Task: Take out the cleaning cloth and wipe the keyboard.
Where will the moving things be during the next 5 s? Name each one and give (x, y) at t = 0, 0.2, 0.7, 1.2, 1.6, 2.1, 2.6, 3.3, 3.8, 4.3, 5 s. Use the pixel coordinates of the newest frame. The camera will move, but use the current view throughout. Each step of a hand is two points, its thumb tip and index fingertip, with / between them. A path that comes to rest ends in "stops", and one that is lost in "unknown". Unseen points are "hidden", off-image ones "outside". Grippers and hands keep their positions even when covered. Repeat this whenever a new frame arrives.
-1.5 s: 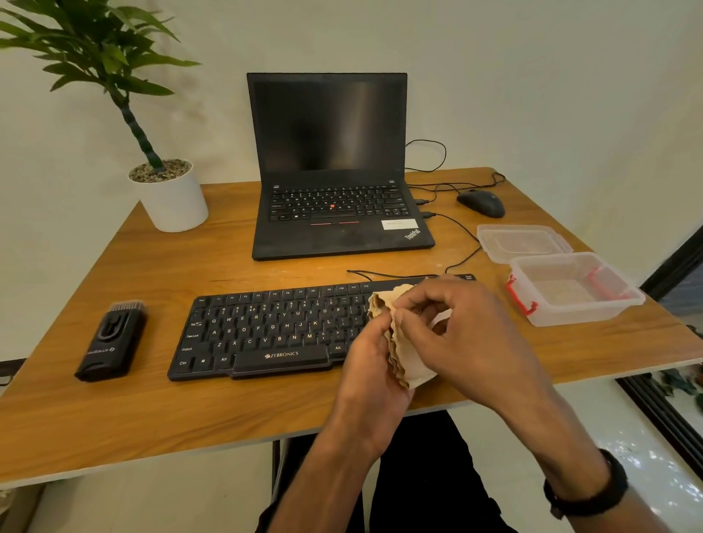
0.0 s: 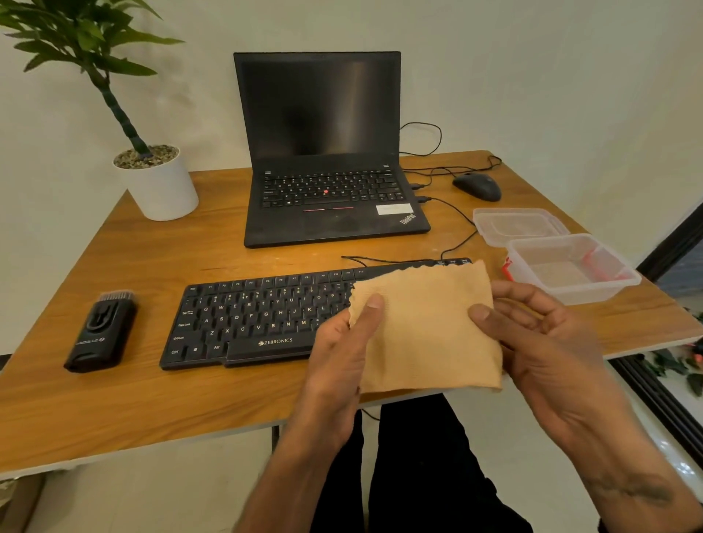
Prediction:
beige cleaning cloth: (426, 327) (431, 321) (447, 326) (414, 358) (427, 368) (438, 338) (456, 345) (465, 360) (473, 279) (439, 268) (430, 269)
left hand: (379, 299)/(397, 308) (378, 296)/(389, 285) (419, 314)/(373, 238) (429, 321)/(418, 306) (411, 313)/(354, 261) (410, 359)/(405, 312) (406, 315)/(406, 306) (424, 331)/(419, 313) (440, 358)/(423, 307) (430, 341)/(421, 310) (425, 341)/(422, 312)
right hand: (482, 313)/(483, 285) (487, 302)/(497, 270) (460, 304)/(445, 270) (457, 324)/(451, 286) (471, 343)/(483, 292) (472, 341)/(480, 290) (509, 317)/(481, 316) (474, 349)/(453, 327) (479, 305)/(472, 255) (425, 296)/(428, 249) (452, 305)/(422, 253)

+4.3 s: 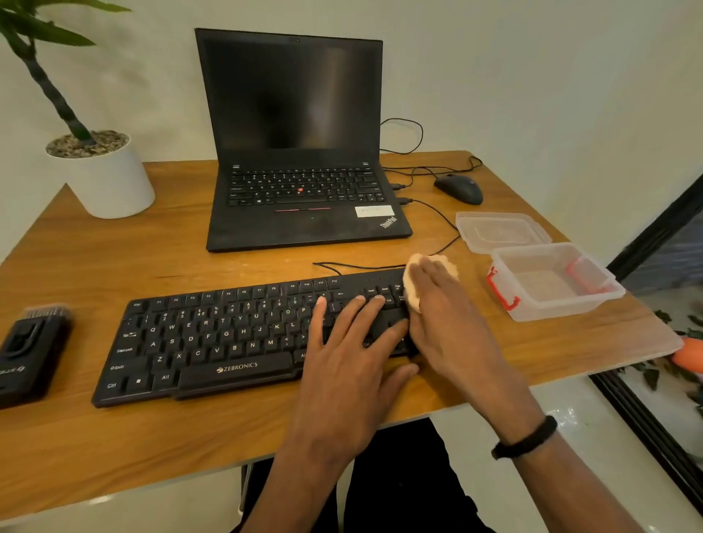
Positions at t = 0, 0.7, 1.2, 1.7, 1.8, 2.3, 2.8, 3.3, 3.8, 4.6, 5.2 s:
beige cleaning cloth: (423, 279) (414, 280) (433, 277) (431, 273) (435, 271) (428, 288) (442, 315) (437, 320) (425, 288) (431, 353) (406, 341)
left hand: (414, 361)/(404, 325) (408, 361)/(405, 327) (409, 361)/(404, 327) (407, 360)/(404, 327) (406, 360)/(403, 325) (407, 359)/(403, 323) (407, 361)/(405, 326) (407, 357)/(403, 325) (407, 357)/(401, 328) (407, 357)/(404, 321) (405, 359)/(366, 266)
right hand: (408, 309)/(412, 257) (437, 319)/(405, 262) (436, 312)/(421, 274) (440, 297)/(439, 271) (448, 296)/(448, 272) (435, 323)/(407, 269) (441, 362)/(422, 297) (444, 367)/(409, 315) (427, 322)/(405, 268) (436, 416)/(415, 350) (416, 364)/(386, 312)

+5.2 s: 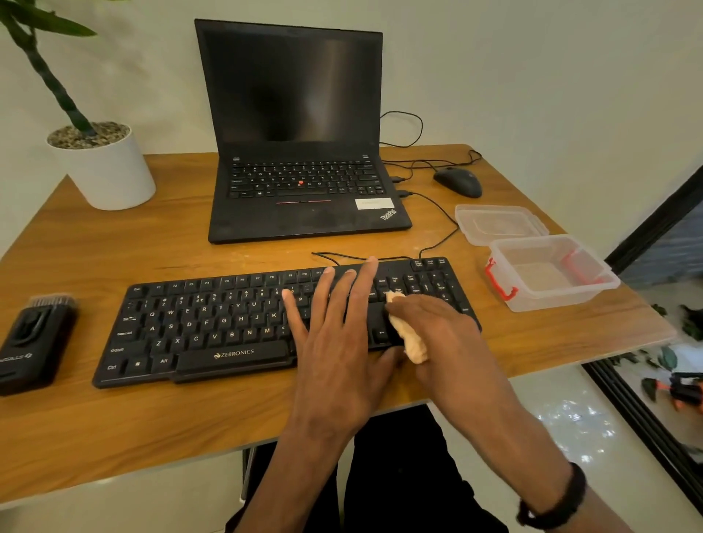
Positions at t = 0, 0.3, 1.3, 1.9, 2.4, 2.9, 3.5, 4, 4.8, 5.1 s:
beige cleaning cloth: (405, 330) (394, 315) (391, 298) (392, 292) (371, 296) (368, 310) (374, 308) (363, 272) (366, 274) (363, 267)
left hand: (405, 347)/(367, 256) (405, 344)/(358, 250) (403, 349)/(346, 246) (403, 348)/(343, 245) (393, 346)/(333, 245) (381, 345)/(334, 245) (396, 342)/(330, 244) (407, 343)/(328, 244) (405, 344)/(329, 242) (279, 370)/(131, 276)
right hand: (415, 352)/(386, 302) (394, 333)/(375, 291) (402, 325)/(381, 287) (407, 309)/(383, 287) (380, 319)/(358, 278) (373, 325)/(358, 287) (378, 330)/(357, 294) (367, 286)/(351, 270) (371, 285)/(344, 267) (370, 276)/(346, 259)

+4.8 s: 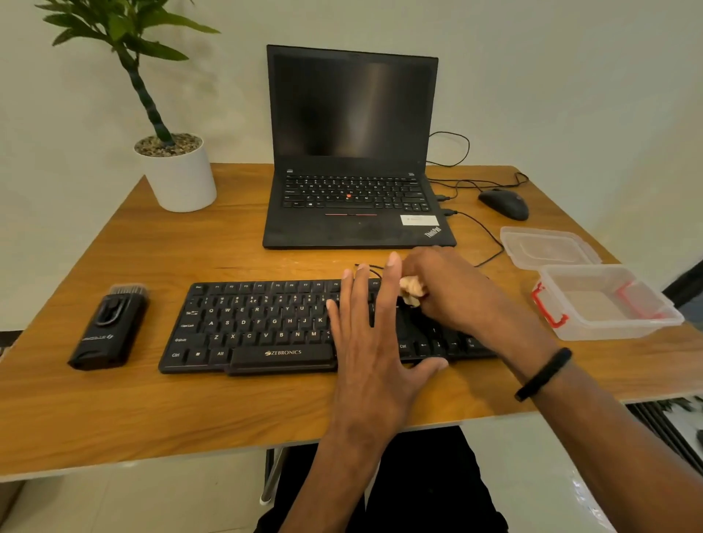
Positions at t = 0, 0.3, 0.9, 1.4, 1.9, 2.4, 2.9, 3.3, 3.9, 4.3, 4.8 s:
beige cleaning cloth: (412, 289) (409, 282) (334, 276) (219, 278) (239, 282) (259, 273) (257, 267) (255, 280) (228, 265) (221, 269) (268, 264)
left hand: (449, 361)/(387, 256) (329, 374)/(205, 274) (292, 379)/(161, 271) (290, 378)/(152, 273) (288, 376)/(144, 274) (283, 370)/(158, 277) (283, 369)/(160, 276) (281, 367)/(158, 275) (282, 367)/(155, 277) (276, 363)/(151, 277) (277, 363)/(151, 278)
right hand: (416, 300)/(390, 281) (415, 291)/(392, 273) (339, 285)/(315, 279) (224, 286)/(203, 280) (256, 291)/(224, 282) (277, 284)/(246, 274) (249, 272)/(240, 259) (263, 282)/(238, 281) (232, 276)/(215, 255) (226, 278)/(211, 260) (261, 281)/(255, 260)

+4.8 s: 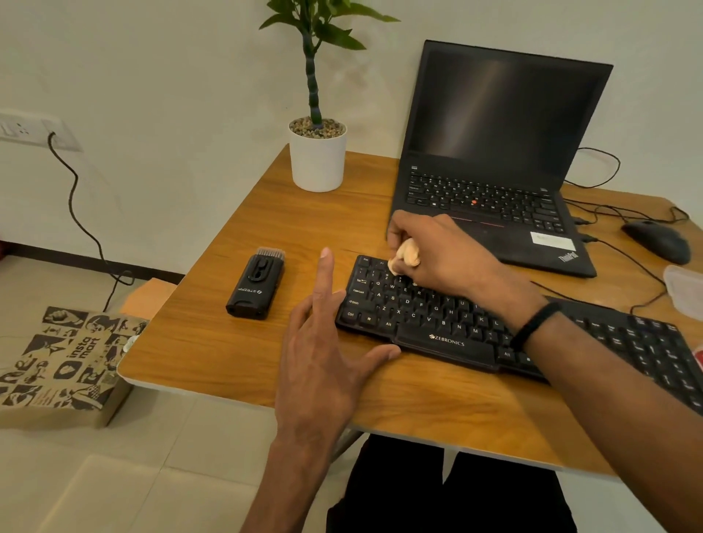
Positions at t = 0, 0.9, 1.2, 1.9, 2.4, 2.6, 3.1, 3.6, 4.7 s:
beige cleaning cloth: (404, 256) (574, 305) (565, 303) (547, 333) (546, 331) (517, 340) (569, 345) (452, 334) (479, 352)
left hand: (407, 356)/(323, 248) (408, 355)/(323, 246) (410, 358)/(325, 248) (418, 363)/(342, 255) (419, 363)/(347, 254) (419, 374)/(338, 249) (429, 382)/(399, 246) stops
right hand: (393, 271)/(394, 250) (563, 321)/(547, 296) (555, 311)/(541, 292) (559, 379)/(534, 309) (552, 368)/(541, 303) (524, 384)/(500, 323) (545, 376)/(562, 313) (435, 366)/(433, 297) (447, 402)/(458, 330)

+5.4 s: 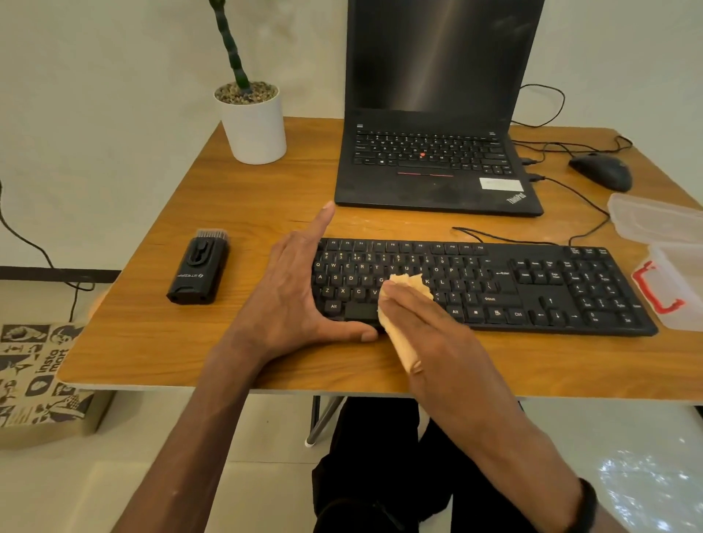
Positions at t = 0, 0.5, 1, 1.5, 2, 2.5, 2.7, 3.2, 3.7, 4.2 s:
beige cleaning cloth: (401, 311) (380, 270) (376, 302) (358, 291) (349, 262) (356, 314) (349, 292) (348, 299) (348, 308) (297, 275)
left hand: (373, 338)/(330, 207) (373, 340)/(329, 207) (371, 342)/(330, 206) (370, 338)/(327, 206) (370, 340)/(327, 207) (366, 339)/(323, 203) (368, 339)/(322, 202) (338, 336)/(300, 199) (330, 334)/(291, 197) (329, 332)/(284, 195)
right hand: (410, 350)/(379, 287) (391, 287)/(370, 246) (390, 320)/(361, 280) (361, 325)/(342, 280) (358, 270)/(341, 247) (361, 342)/(335, 314) (359, 323)/(332, 285) (356, 313)/(327, 297) (358, 327)/(324, 309) (306, 284)/(275, 272)

